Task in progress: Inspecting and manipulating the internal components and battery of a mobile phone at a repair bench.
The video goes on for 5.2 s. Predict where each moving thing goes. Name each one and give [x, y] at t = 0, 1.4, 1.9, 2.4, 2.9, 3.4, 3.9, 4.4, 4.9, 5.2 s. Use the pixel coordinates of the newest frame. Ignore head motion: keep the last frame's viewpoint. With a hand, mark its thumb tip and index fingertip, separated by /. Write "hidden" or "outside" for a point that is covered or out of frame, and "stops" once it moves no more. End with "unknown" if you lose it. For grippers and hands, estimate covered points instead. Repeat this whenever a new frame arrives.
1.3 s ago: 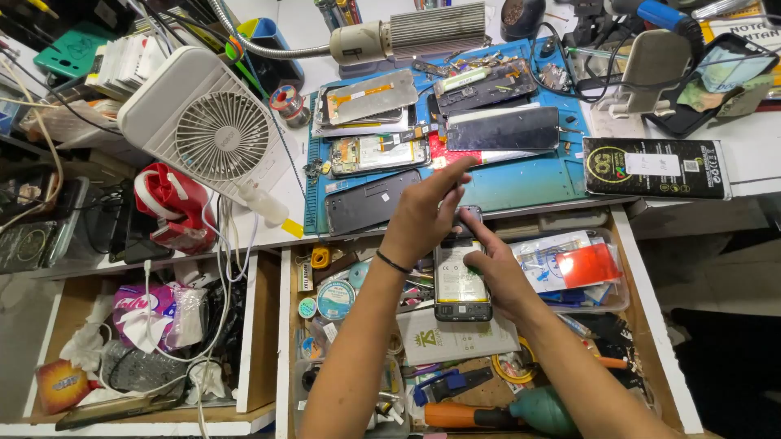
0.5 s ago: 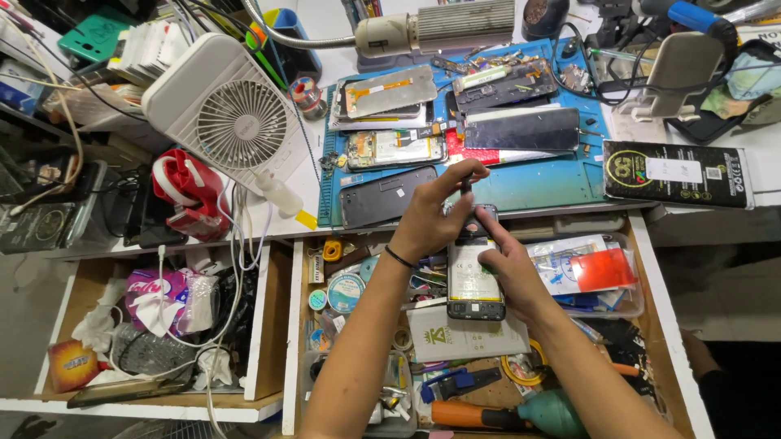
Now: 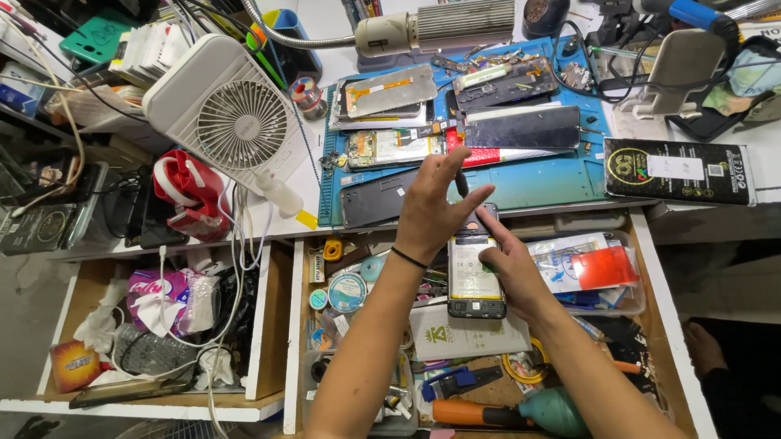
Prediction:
small black precision screwdriver: [461, 185] [462, 181] [470, 188] [457, 183] [381, 182] [388, 189] [433, 237] [438, 238] stops
left hand: [486, 186]/[468, 151] [482, 184]/[470, 150] [474, 189]/[488, 161] [468, 186]/[466, 151] [380, 185]/[360, 157] [386, 193]/[358, 168] [430, 244]/[406, 214] [431, 247]/[407, 216] [435, 248]/[416, 215] [436, 249]/[418, 216]
right hand: [476, 260]/[475, 206] [476, 262]/[472, 204] [479, 263]/[474, 208] [477, 264]/[471, 206] [480, 263]/[458, 235] [481, 254]/[463, 239] [478, 238]/[473, 237] [484, 229]/[477, 253] [479, 235]/[476, 258] [479, 236]/[474, 263]

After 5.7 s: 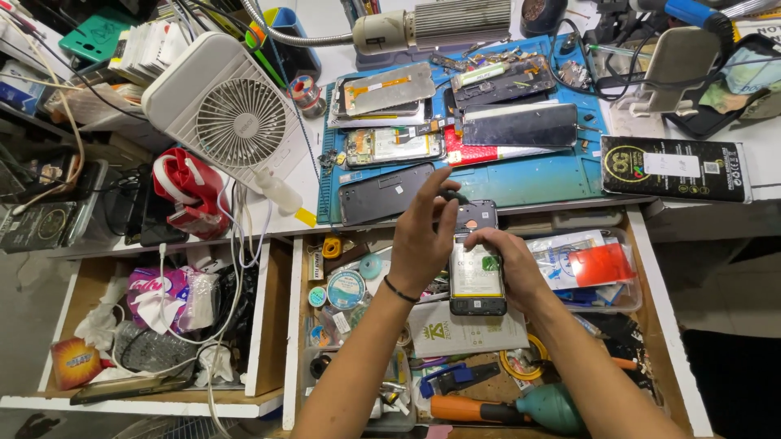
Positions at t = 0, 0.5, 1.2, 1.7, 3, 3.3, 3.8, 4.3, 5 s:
small black precision screwdriver: [453, 196] [471, 193] [489, 203] [485, 181] stops
left hand: [454, 203]/[445, 169] [471, 200]/[475, 163] [497, 189]/[517, 155] [512, 183]/[499, 140] [492, 177]/[501, 145] [502, 176]/[487, 144] [502, 179]/[489, 147] [495, 185]/[502, 153] [494, 183]/[497, 150]
right hand: [482, 236]/[463, 247] [482, 235]/[466, 246] [476, 242]/[468, 218] [479, 237]/[473, 209] [474, 244]/[497, 193] [482, 243]/[504, 196] stops

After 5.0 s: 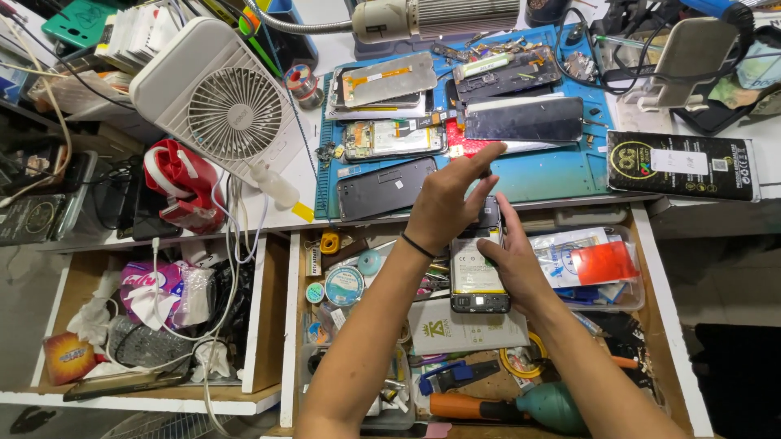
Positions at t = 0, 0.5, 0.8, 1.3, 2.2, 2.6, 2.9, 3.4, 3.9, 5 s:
small black precision screwdriver: [486, 176] [382, 157] [375, 170] [385, 179] [382, 195] [440, 232] [434, 226] [446, 244] [463, 251] [418, 210]
left hand: [497, 178]/[501, 144] [380, 156]/[360, 126] [370, 168]/[358, 148] [377, 175]/[369, 157] [377, 195]/[362, 174] [429, 233]/[420, 210] [445, 235]/[413, 198] [456, 251]/[426, 222] [472, 260]/[459, 241] [430, 215]/[399, 182]
right hand: [484, 241]/[506, 192] [472, 245]/[478, 194] [478, 247]/[458, 228] [479, 245]/[458, 234] [479, 239]/[461, 229] [476, 228]/[467, 233] [471, 233]/[471, 242] [487, 224]/[480, 248] [490, 225]/[483, 245] [505, 221]/[467, 245]

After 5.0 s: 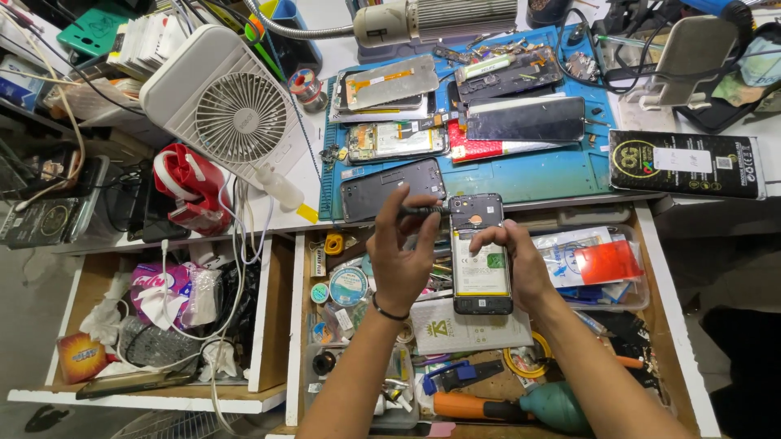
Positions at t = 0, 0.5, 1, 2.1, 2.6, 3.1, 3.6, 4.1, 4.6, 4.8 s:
small black precision screwdriver: [421, 210] [459, 191] [471, 188] [471, 187] [461, 178] [467, 182] [469, 183] [463, 183] [478, 179] [481, 177]
left hand: [432, 215]/[402, 183] [470, 199]/[464, 161] [473, 197]/[483, 162] [500, 194]/[491, 157] [478, 173]/[469, 146] [476, 180]/[483, 155] [480, 181]/[478, 154] [484, 184]/[471, 153] [493, 180]/[489, 151] [490, 183]/[490, 152]
right hand: [508, 221]/[470, 245] [499, 227]/[467, 253] [492, 231]/[472, 245] [485, 249]/[520, 184] [485, 252]/[473, 206] [486, 254]/[474, 211] [476, 246]/[475, 205] [478, 247]/[494, 192] [483, 235]/[498, 196] [486, 236]/[496, 200]

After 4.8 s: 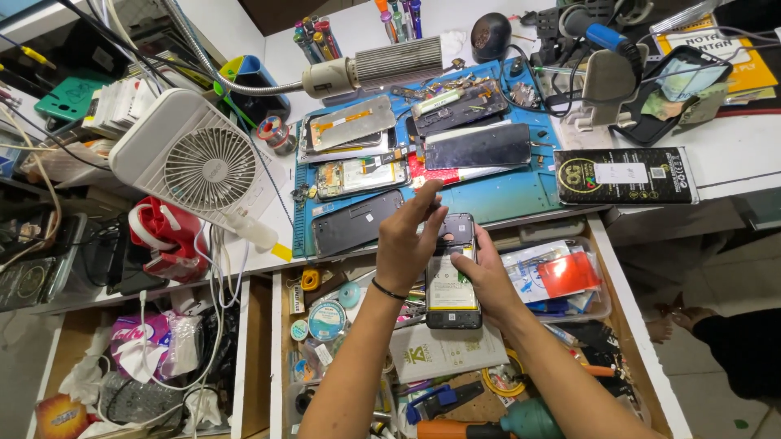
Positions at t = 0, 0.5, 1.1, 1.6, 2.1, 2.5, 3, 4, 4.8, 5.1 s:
small black precision screwdriver: [436, 205] [430, 208] [436, 211] [435, 224] [408, 201] [339, 203] [361, 212] [377, 231] stops
left hand: [445, 209]/[440, 181] [444, 206]/[431, 180] [446, 217]/[450, 185] [447, 214]/[449, 186] [423, 206]/[410, 178] [341, 203]/[319, 183] [365, 214]/[347, 191] [374, 243]/[379, 214] [360, 247]/[391, 205] [360, 243]/[392, 211]
right hand: [451, 259]/[460, 222] [451, 257]/[457, 233] [450, 258]/[458, 235] [452, 257]/[459, 234] [451, 256]/[460, 233] [454, 259]/[463, 227] [455, 259]/[444, 221] [452, 266]/[428, 245] stops

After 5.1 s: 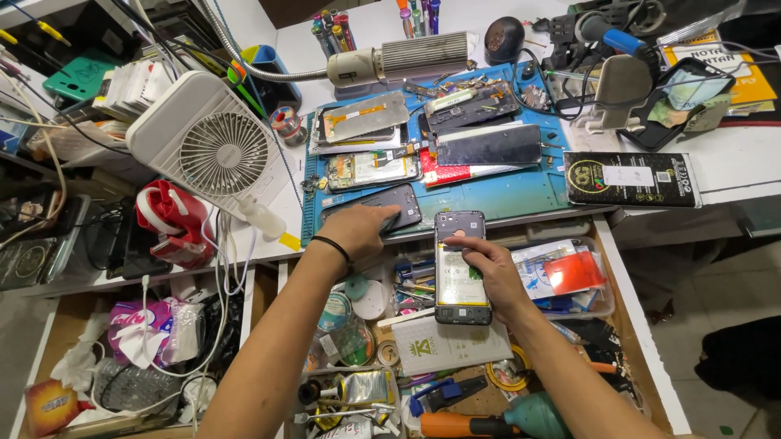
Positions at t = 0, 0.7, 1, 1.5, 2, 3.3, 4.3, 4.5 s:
small black precision screwdriver: [388, 224] [382, 226] [378, 229] [380, 231] [383, 229] [423, 275] [401, 273] [395, 270]
left hand: [367, 236]/[400, 207] [365, 244]/[392, 210] [361, 246]/[386, 202] [372, 240]/[386, 197] [373, 240]/[388, 188] [421, 283]/[409, 245] [408, 276]/[384, 245] [403, 274]/[367, 240]
right hand: [462, 260]/[441, 237] [464, 258]/[444, 236] [464, 258]/[444, 236] [467, 257]/[447, 237] [467, 254]/[447, 236] [471, 241]/[447, 251] [448, 261]/[453, 270] [443, 263]/[446, 273]

